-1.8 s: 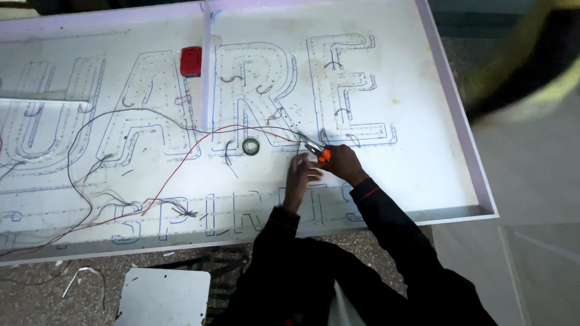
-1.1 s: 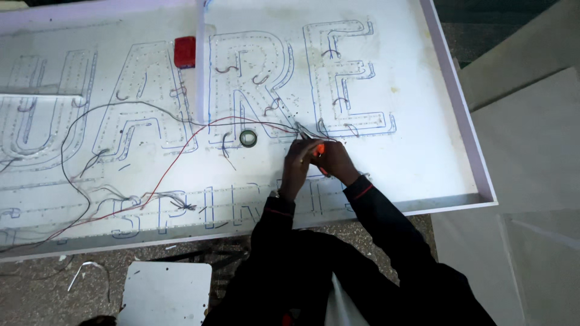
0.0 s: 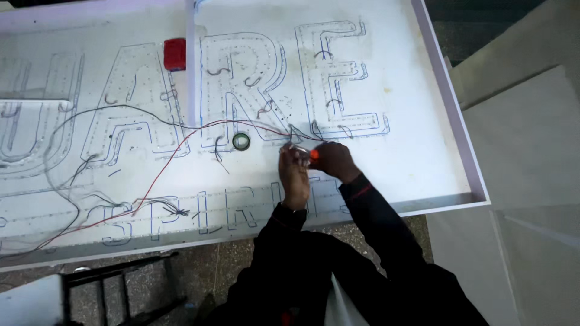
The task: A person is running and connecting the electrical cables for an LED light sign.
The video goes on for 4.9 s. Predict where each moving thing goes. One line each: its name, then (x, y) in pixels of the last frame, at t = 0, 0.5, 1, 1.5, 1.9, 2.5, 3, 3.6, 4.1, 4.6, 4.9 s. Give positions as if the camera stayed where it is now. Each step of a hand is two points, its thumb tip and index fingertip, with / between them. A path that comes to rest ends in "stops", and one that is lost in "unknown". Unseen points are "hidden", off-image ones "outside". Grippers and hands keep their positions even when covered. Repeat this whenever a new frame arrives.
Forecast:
orange-handled pliers: (312, 154) (364, 131) (370, 134) stops
long red wire: (177, 151) (176, 143) (178, 146) (175, 142) (174, 142) (174, 142) (180, 145) (186, 150) (185, 156) (184, 164) (193, 167)
long black wire: (101, 107) (108, 105) (112, 114) (109, 108) (115, 113) (112, 112) (114, 113) (113, 110) (112, 106) (115, 101) (115, 102)
left hand: (284, 145)/(292, 144) (308, 147)/(306, 131) (319, 142)/(325, 141) (319, 125)/(318, 127) (321, 143)/(322, 141) (326, 143)/(331, 142) (321, 136)/(326, 131) (301, 124)/(302, 121) (294, 152)/(304, 149) (291, 155)/(297, 155) (290, 156)/(303, 155)
right hand: (309, 160)/(317, 155) (364, 138)/(373, 129) (333, 141)/(332, 135) (321, 142)/(326, 140) (344, 124)/(338, 126) (327, 134)/(328, 130) (333, 145)/(329, 132) (335, 136)/(336, 120) (338, 145)/(334, 143) (337, 149)/(332, 150) (340, 149)/(334, 149)

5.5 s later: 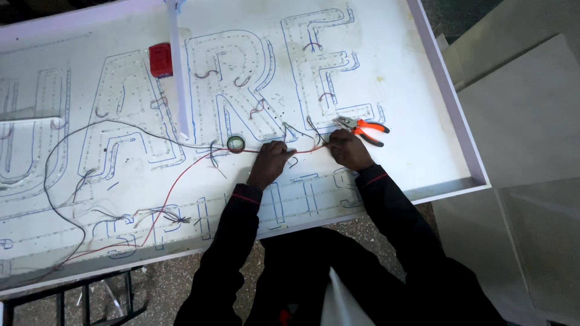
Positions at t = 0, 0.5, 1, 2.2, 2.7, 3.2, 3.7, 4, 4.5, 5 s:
long red wire: (184, 173) (171, 160) (164, 150) (178, 161) stops
left hand: (287, 157)/(295, 153) (313, 155)/(316, 153) (313, 137)/(318, 119) (310, 138)/(318, 132) (308, 134)/(313, 127) (311, 134)/(315, 129) (312, 136)/(314, 132) (314, 137)/(317, 133) (318, 139)/(319, 136) (319, 140)/(320, 138)
right hand: (330, 147)/(328, 145) (320, 134)/(321, 124) (326, 118)/(318, 111) (327, 131)/(323, 127) (332, 141)/(330, 134) (316, 142)/(315, 139) (322, 141)/(321, 140) (319, 145)/(319, 142) (324, 136)/(321, 136) (321, 137)/(319, 139)

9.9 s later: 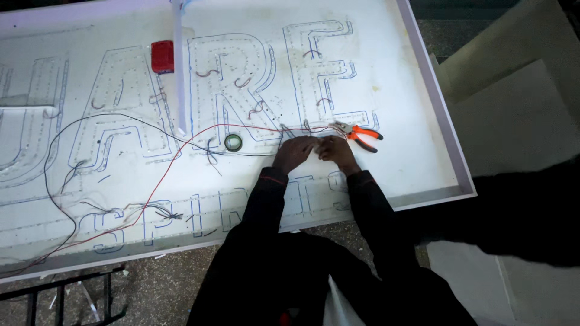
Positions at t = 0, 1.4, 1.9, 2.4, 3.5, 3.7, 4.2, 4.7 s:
right hand: (323, 139)/(322, 139) (322, 139)/(320, 149) (322, 144)/(319, 140) (321, 145)/(324, 142) (321, 147)/(319, 151) (322, 142)/(321, 147) (322, 146)/(322, 142) (323, 146)/(319, 148)

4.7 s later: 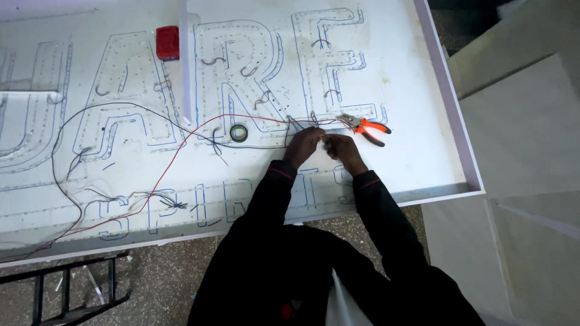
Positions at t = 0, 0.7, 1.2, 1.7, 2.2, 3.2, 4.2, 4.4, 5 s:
long red wire: (179, 148) (179, 148) (179, 148) (179, 145) (186, 169) (171, 156) (184, 168) (172, 158) (178, 162)
left hand: (322, 136)/(326, 133) (322, 137)/(323, 135) (323, 134)/(324, 131) (313, 125)/(314, 122) (294, 140)/(298, 137) (291, 147)/(291, 145) (285, 143)/(285, 140) (296, 148)/(296, 144) (301, 143)/(301, 142)
right hand: (328, 138)/(324, 141) (325, 136)/(324, 142) (336, 128)/(331, 135) (332, 135)/(330, 133) (332, 135)/(330, 132) (312, 137)/(314, 138) (313, 139)/(314, 133) (314, 138)/(315, 133) (317, 134)/(322, 130)

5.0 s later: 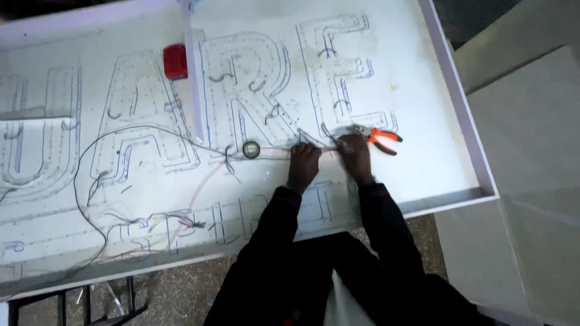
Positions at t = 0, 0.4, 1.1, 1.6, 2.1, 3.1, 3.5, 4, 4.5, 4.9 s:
orange-handled pliers: (374, 137) (372, 132) (337, 169) (337, 168) (334, 159) (328, 154) (331, 154) (335, 151) stops
long red wire: (201, 181) (223, 192) (198, 165) (200, 170) (201, 172) (203, 165) stops
left hand: (320, 153)/(320, 152) (324, 151)/(322, 151) (323, 149)/(322, 148) (320, 149)/(320, 149) (325, 152)/(322, 152) (292, 142)/(305, 142) (297, 138)/(307, 144) (296, 140)/(309, 145) (303, 140)/(313, 148) (302, 140)/(315, 148)
right hand: (337, 143)/(342, 139) (367, 137)/(374, 132) (343, 167)/(333, 172) (336, 171)/(335, 172) (335, 175)/(336, 167) (324, 162)/(329, 160) (326, 160)/(336, 160) (334, 158)/(341, 150) (342, 155)/(348, 151) (339, 156)/(344, 153)

